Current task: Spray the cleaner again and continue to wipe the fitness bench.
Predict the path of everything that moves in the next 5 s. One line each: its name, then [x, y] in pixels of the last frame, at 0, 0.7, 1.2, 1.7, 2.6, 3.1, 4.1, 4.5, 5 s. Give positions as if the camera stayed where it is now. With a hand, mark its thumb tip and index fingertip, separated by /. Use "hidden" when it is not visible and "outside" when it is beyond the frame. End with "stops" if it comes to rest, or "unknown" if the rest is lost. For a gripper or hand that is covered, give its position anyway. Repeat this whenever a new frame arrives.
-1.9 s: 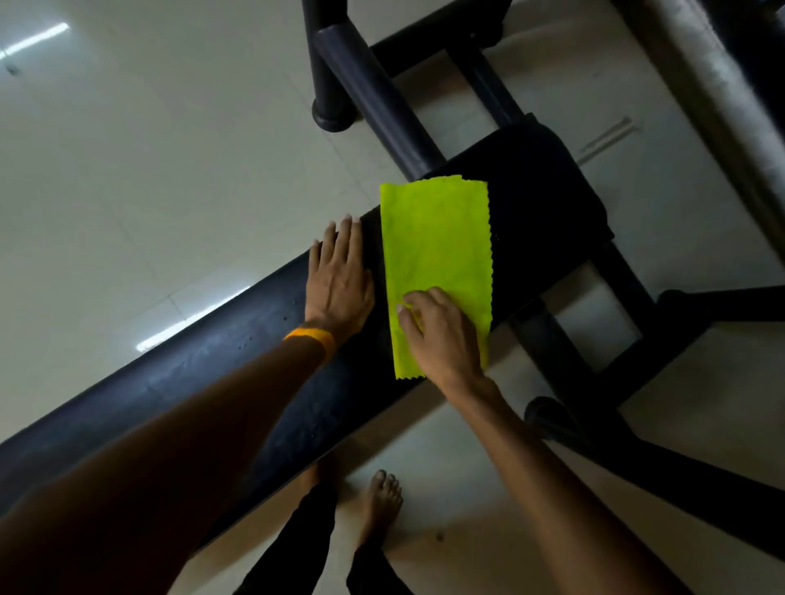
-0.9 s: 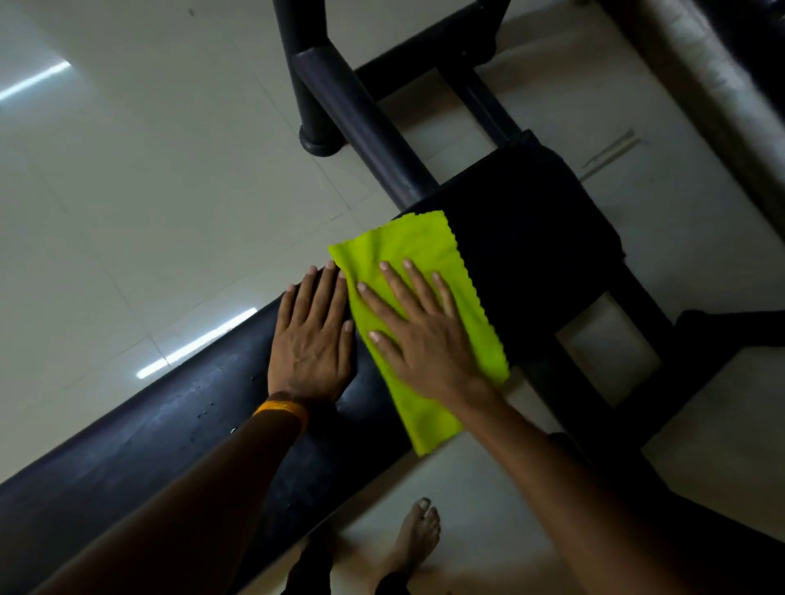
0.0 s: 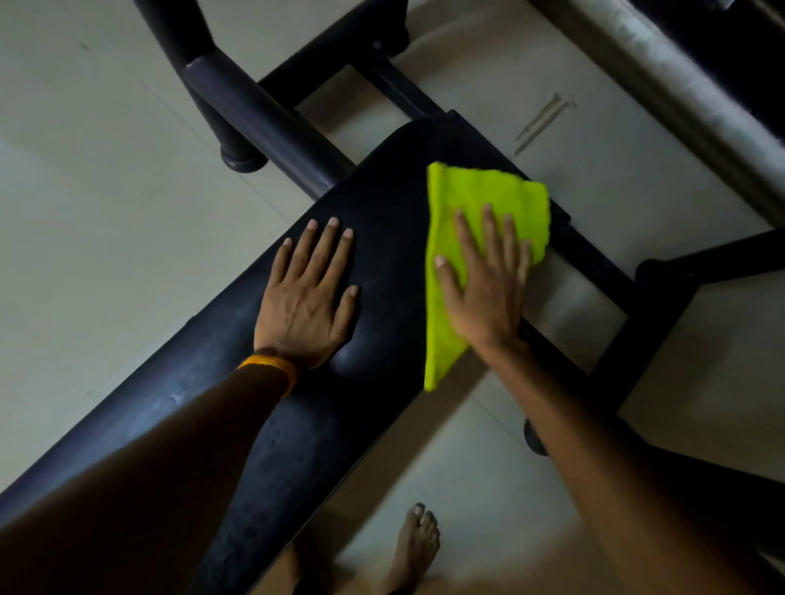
lime green cleaning cloth: [478, 252] [430, 264] [429, 191] [471, 223] [449, 270] [418, 291] [359, 266] [396, 273] [395, 304]
left hand: [352, 285]/[340, 231] [349, 283]/[338, 232] [349, 285]/[336, 230] [350, 285]/[335, 229] [349, 283]/[335, 229] [344, 283]/[332, 228] [307, 365]/[266, 318] stops
right hand: [440, 257]/[463, 215] [375, 264]/[382, 210] [373, 168]/[371, 141] [438, 192]/[464, 156] [405, 257]/[438, 220] [371, 301]/[384, 253] [305, 280]/[288, 237] [355, 287]/[338, 239] [354, 312]/[348, 261]

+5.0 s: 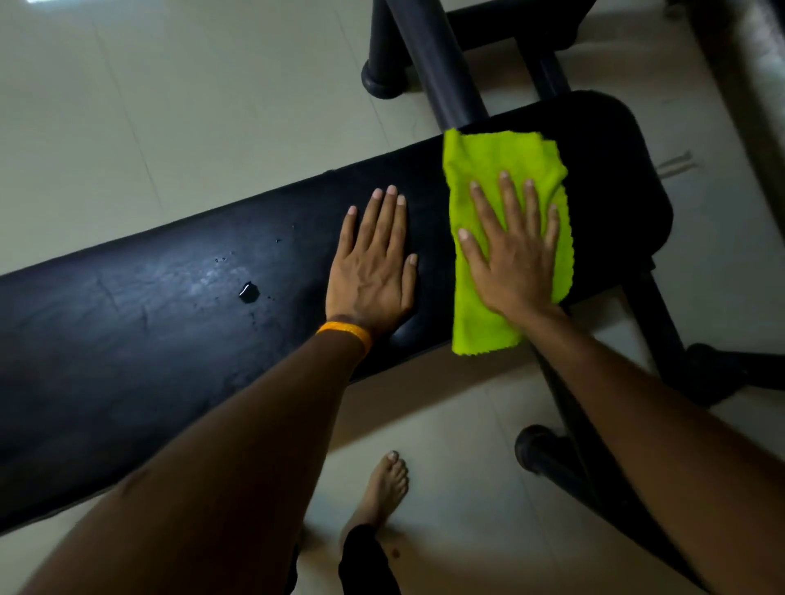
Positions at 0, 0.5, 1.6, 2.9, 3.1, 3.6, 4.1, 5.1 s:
lime green cleaning cloth: [508, 238] [453, 239] [370, 254] [288, 276] [274, 285] [262, 330] [292, 307] [250, 278]
left hand: [411, 253]/[393, 198] [249, 295]/[198, 245] [239, 301]/[186, 248] [187, 348]/[131, 293] [187, 347]/[132, 292] [185, 349]/[129, 293] [184, 348]/[125, 293] [121, 354]/[60, 297]
right hand: [469, 228]/[484, 183] [409, 213]/[438, 176] [325, 245]/[324, 196] [229, 260]/[223, 210] [215, 274]/[222, 222] [221, 379]/[219, 318] [257, 340]/[252, 283] [179, 247]/[199, 197]

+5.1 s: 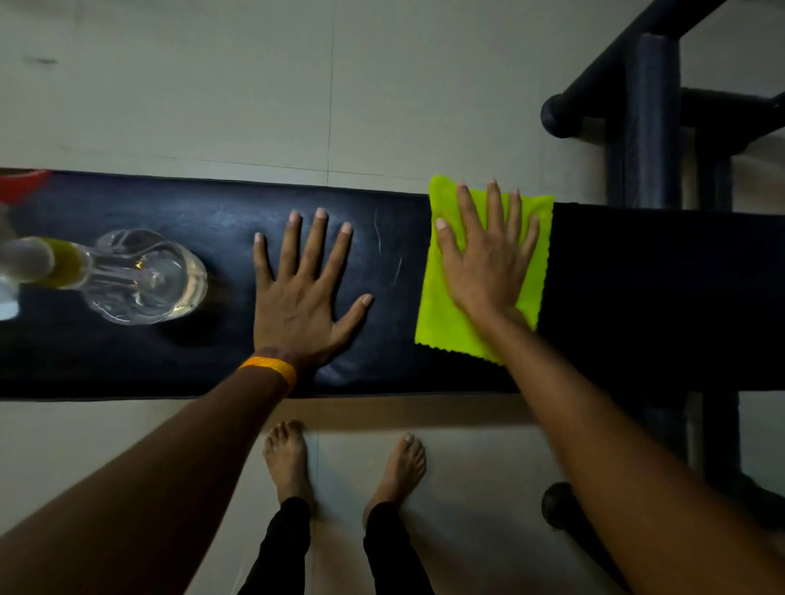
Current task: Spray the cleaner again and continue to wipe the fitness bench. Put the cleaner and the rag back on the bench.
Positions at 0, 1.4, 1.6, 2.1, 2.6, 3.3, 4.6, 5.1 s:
lime green cleaning cloth: [485, 270] [429, 301] [459, 286] [366, 281] [390, 319] [389, 316] [299, 335] outside
clear spray bottle with white and red trigger head: [104, 270] [104, 270] [104, 270] [104, 270] [104, 270] [104, 270] [164, 252] hidden
left hand: [364, 291]/[340, 225] [356, 285]/[335, 227] [317, 327]/[299, 273] [281, 351]/[263, 300] [290, 362]/[270, 310] [212, 399]/[196, 349] [147, 239]/[119, 188] unknown
right hand: [446, 222]/[470, 185] [385, 303]/[396, 251] [425, 258]/[448, 218] [318, 260]/[332, 212] [344, 350]/[354, 299] [347, 302]/[372, 259] [325, 291]/[304, 266] outside

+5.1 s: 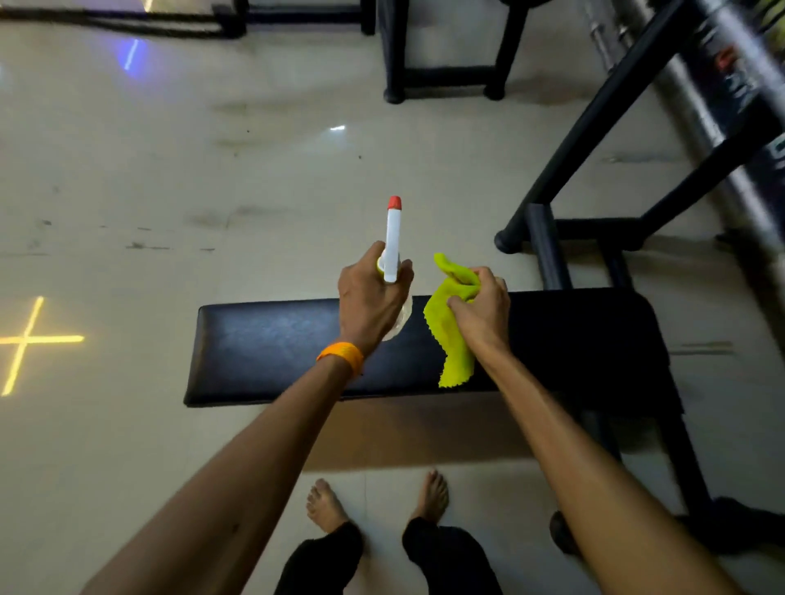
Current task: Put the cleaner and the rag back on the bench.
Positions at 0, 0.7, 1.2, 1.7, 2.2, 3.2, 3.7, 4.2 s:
lime green cleaning cloth: [453, 319] [654, 291] [693, 590] hidden hidden outside outside outside
clear spray bottle with white and red trigger head: [392, 280] [564, 216] [604, 399] hidden hidden outside outside outside
left hand: [406, 260]/[391, 275] [643, 157]/[603, 156] [735, 394]/outside unknown
right hand: [457, 302]/[463, 280] [679, 264]/[706, 232] [770, 587]/outside unknown

